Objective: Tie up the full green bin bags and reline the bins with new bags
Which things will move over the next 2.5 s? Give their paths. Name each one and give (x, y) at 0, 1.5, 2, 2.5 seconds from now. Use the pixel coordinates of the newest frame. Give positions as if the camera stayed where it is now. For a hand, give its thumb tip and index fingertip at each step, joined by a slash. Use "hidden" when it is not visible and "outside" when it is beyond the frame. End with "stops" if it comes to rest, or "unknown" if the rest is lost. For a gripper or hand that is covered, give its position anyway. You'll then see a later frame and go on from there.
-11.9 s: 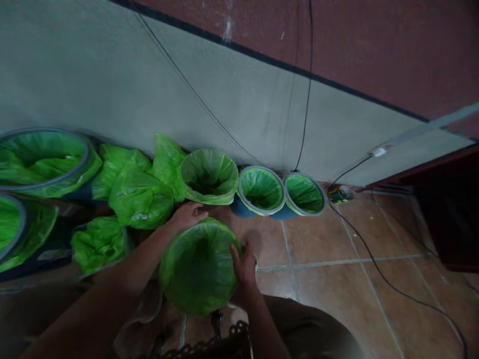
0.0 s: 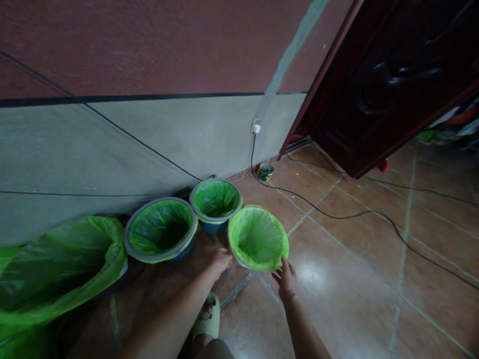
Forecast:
right hand: (281, 258)/(278, 260) outside unknown

